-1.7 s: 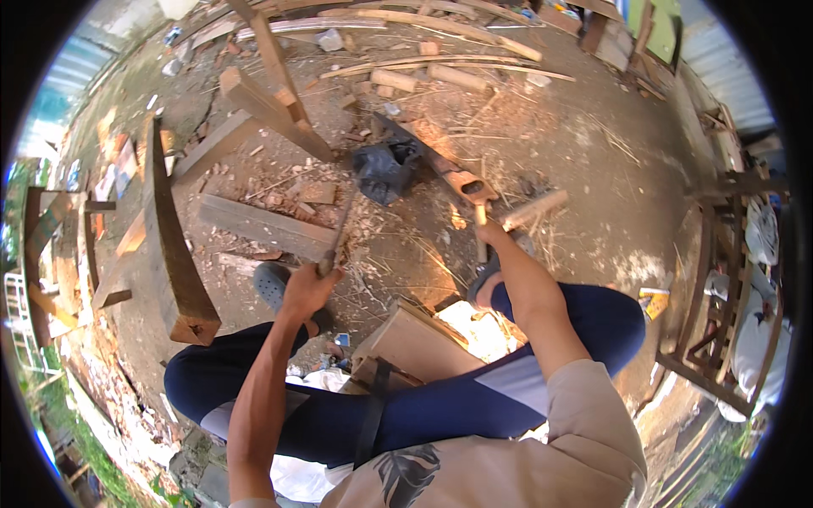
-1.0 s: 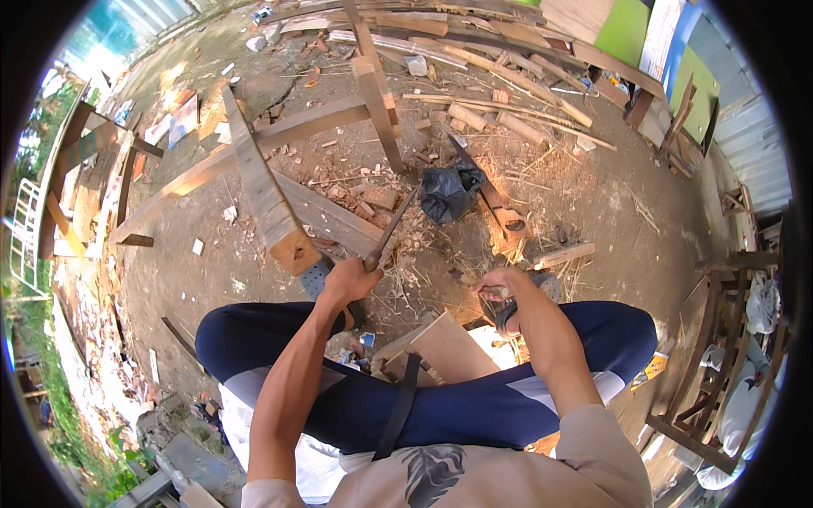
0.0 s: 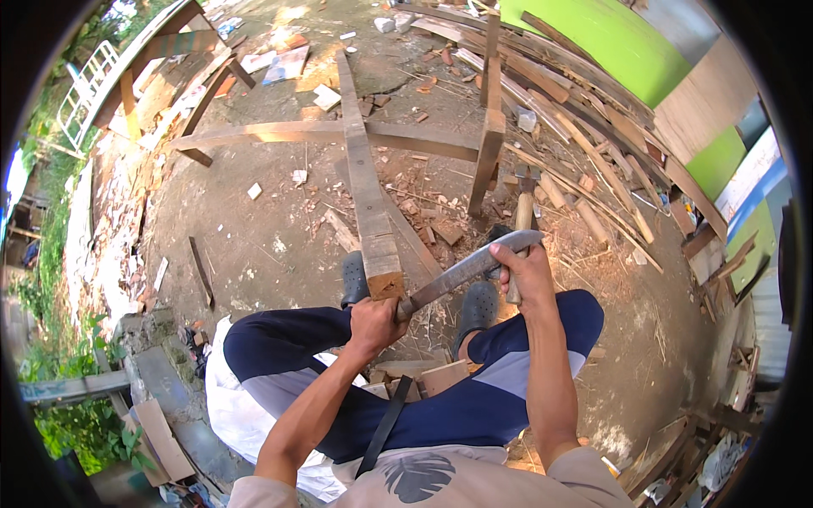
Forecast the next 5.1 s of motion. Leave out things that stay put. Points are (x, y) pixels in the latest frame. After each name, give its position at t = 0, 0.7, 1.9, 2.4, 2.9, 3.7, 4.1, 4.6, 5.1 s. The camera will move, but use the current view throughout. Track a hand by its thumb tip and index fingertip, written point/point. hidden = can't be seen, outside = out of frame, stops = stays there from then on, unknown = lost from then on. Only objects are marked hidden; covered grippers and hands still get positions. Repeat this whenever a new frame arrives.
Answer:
machete with wooden handle: (460, 272) (412, 290) (401, 276) (412, 258) (416, 252) (421, 251) (424, 252) (421, 252) (430, 252)
claw hammer with wooden handle: (522, 226) (451, 238) (441, 238) (489, 246) (465, 358) (478, 353) (475, 335) (475, 342) (484, 341)
left hand: (408, 313)/(397, 307) (410, 329)/(398, 331) (421, 313)/(421, 311) (423, 312)/(415, 321) (429, 314)/(421, 315) (428, 313)/(422, 319) stops
right hand: (491, 245)/(502, 246) (414, 314)/(432, 273) (397, 297)/(421, 266) (457, 285)/(467, 275) (453, 347)/(469, 342) (450, 338)/(468, 332) (450, 328)/(469, 324) (451, 339)/(468, 334) (454, 342)/(472, 333)

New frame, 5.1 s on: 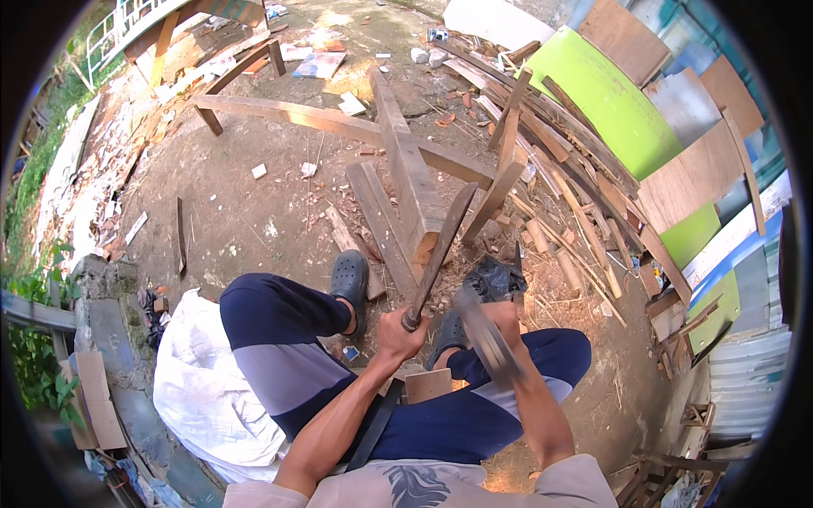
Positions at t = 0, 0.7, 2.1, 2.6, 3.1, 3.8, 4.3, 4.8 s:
claw hammer with wooden handle: (489, 335) (462, 319) (488, 340) (493, 336) (504, 274) (512, 296) (499, 261) (527, 302)
right hand: (461, 333)/(477, 328) (458, 332)/(475, 336) (483, 321)/(499, 326) (481, 311)/(497, 316) (494, 288)/(508, 288) (495, 282)/(513, 281) (495, 280)/(509, 279) (500, 278)/(512, 273)

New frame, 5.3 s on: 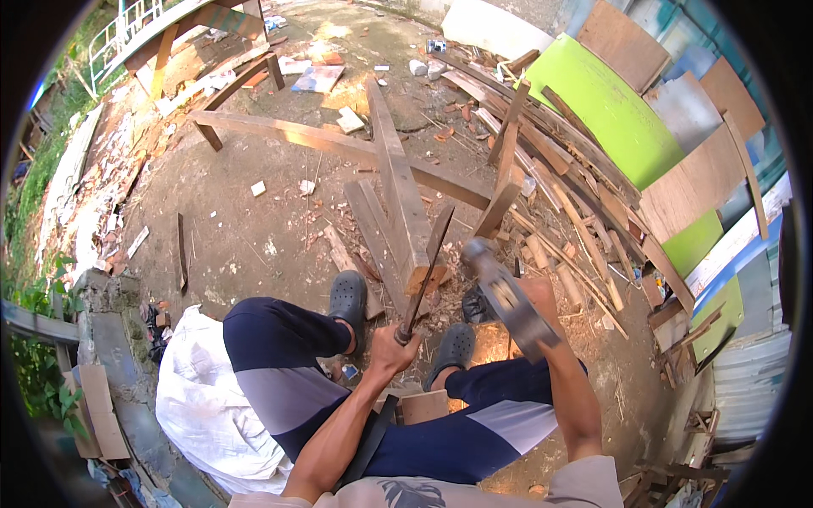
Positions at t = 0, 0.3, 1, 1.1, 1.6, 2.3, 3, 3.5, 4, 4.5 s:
machete with wooden handle: (426, 272) (430, 274) (432, 275) (424, 274) (431, 273) (424, 269) (418, 261) (425, 260) (428, 249) (455, 265)
claw hammer with wooden handle: (512, 300) (499, 298) (525, 326) (487, 273) (509, 304) (484, 283) (473, 245) (453, 232) (463, 218) (541, 327)
left hand: (419, 334)/(409, 339) (420, 334)/(409, 339) (424, 339)/(413, 346) (422, 340)/(412, 348) (425, 340)/(414, 348) (425, 340)/(416, 349) (422, 326)/(415, 331) (427, 329)/(421, 333) (426, 338)/(417, 343) (432, 345)/(420, 341)
right hand: (493, 301)/(508, 302) (487, 302)/(503, 298) (488, 304)/(503, 301) (485, 295)/(501, 296) (482, 300)/(493, 295) (479, 306)/(492, 302) (444, 252)/(447, 268) (432, 222)/(421, 229) (443, 202)/(428, 213) (495, 326)/(504, 331)

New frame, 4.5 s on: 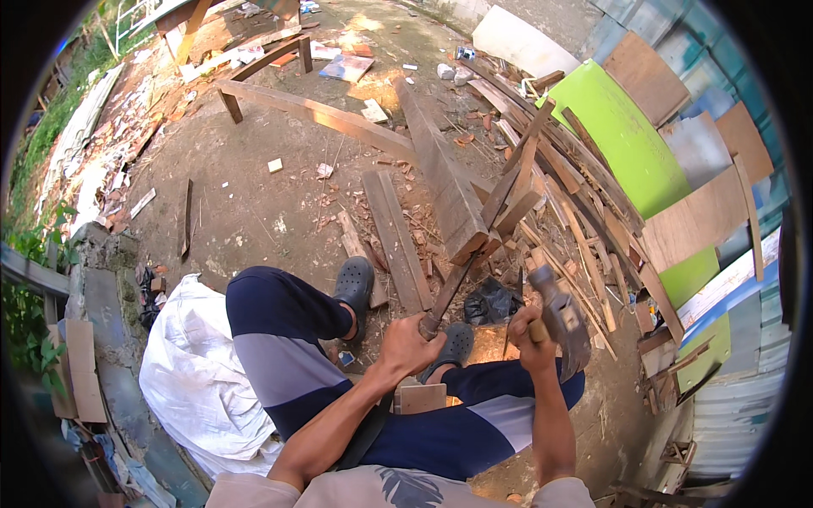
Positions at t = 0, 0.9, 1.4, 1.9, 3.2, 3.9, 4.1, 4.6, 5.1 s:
machete with wooden handle: (470, 258) (461, 260) (448, 235) (449, 285) (445, 324) (466, 331) (454, 337) (458, 301) (454, 279)
claw hammer with wooden handle: (549, 324) (473, 328) (480, 355) (543, 285) (502, 343) (506, 336) stops
long wooden beam with notched end: (437, 163) (437, 163) (437, 163) (437, 163) (437, 163) (437, 163) (437, 163) (437, 163) (398, 167)
left hand: (439, 333)/(427, 329) (413, 320)/(406, 312) (412, 311)/(402, 307) (413, 339)/(402, 330) (434, 353)/(418, 360) (474, 347)/(450, 355) (468, 357)/(441, 363) (440, 270)/(407, 234) (356, 244)/(344, 226)
right hand: (507, 318)/(513, 325) (465, 322)/(481, 329) (465, 336)/(480, 339) (505, 291)/(503, 313) (488, 364)/(487, 365) (487, 337)/(479, 357) (456, 334)/(443, 354) (454, 320)/(452, 328) (457, 305)/(456, 309)

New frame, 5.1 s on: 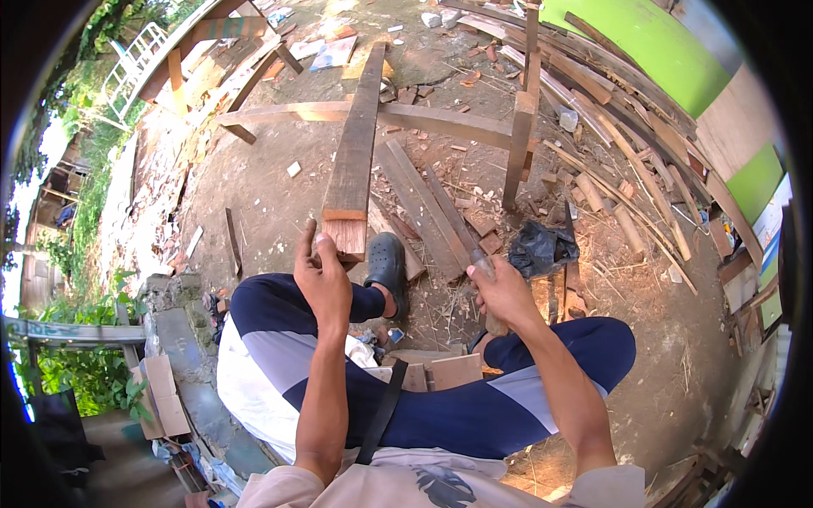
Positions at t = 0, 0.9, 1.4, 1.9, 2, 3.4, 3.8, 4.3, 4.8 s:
machete with wooden handle: (465, 239) (453, 205) (395, 186) (423, 256) (412, 256) (398, 173) (437, 137) (461, 152) (468, 143)
long wooden beam with notched end: (357, 142) (370, 150) (373, 141) (376, 156) (352, 153) (298, 258) (323, 237) (333, 235) (346, 240)
left hand: (324, 235)/(318, 220) (353, 112)/(353, 151) (395, 114)/(388, 131) (383, 154)/(382, 173) (360, 160)/(364, 179) (290, 241)/(262, 245) (357, 263)/(353, 208) (363, 261)/(373, 218) (385, 249)/(377, 220)
right hand: (470, 268)/(477, 271) (447, 271)/(469, 255) (356, 255)/(389, 248) (404, 314)/(423, 295) (405, 325)/(426, 300) (398, 247)/(413, 231) (430, 210)/(448, 206) (445, 220)/(457, 223) (448, 239)/(464, 220)

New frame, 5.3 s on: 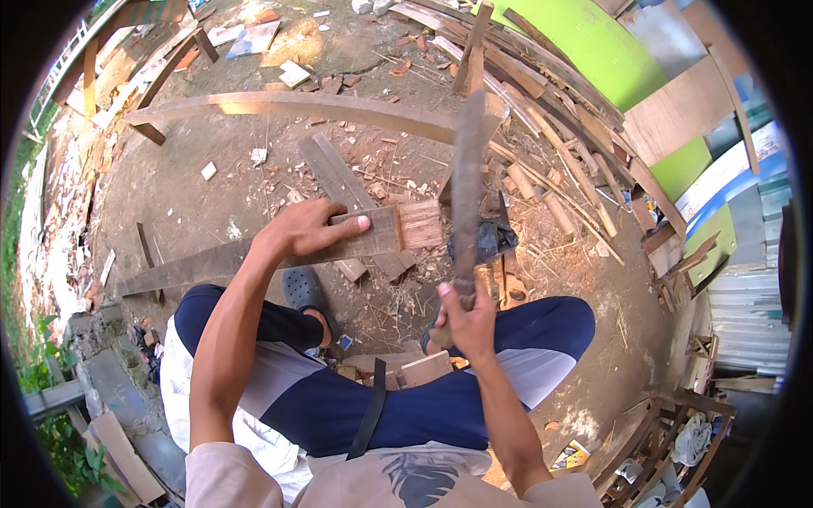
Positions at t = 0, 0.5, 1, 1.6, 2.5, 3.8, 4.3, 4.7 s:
machete with wooden handle: (466, 210) (473, 231) (480, 241) (461, 262) (454, 257) (532, 276) (526, 262) (443, 266)
long wooden beam with notched end: (286, 249) (293, 255) (296, 249) (298, 254) (293, 249) (302, 253) (302, 244) (298, 245)
left hand: (367, 225)/(341, 221) (385, 232)/(357, 228) (389, 226)/(361, 224) (388, 232)/(362, 228) (391, 223)/(361, 222) (398, 222)/(365, 228) (395, 215)/(365, 221) (394, 216)/(361, 222)
right hand: (439, 286)/(448, 291) (448, 307)/(456, 305) (450, 315)/(457, 316) (443, 326)/(448, 330) (457, 326)/(462, 327) (462, 329)/(468, 333) (467, 324)/(470, 329) (447, 333)/(453, 334)

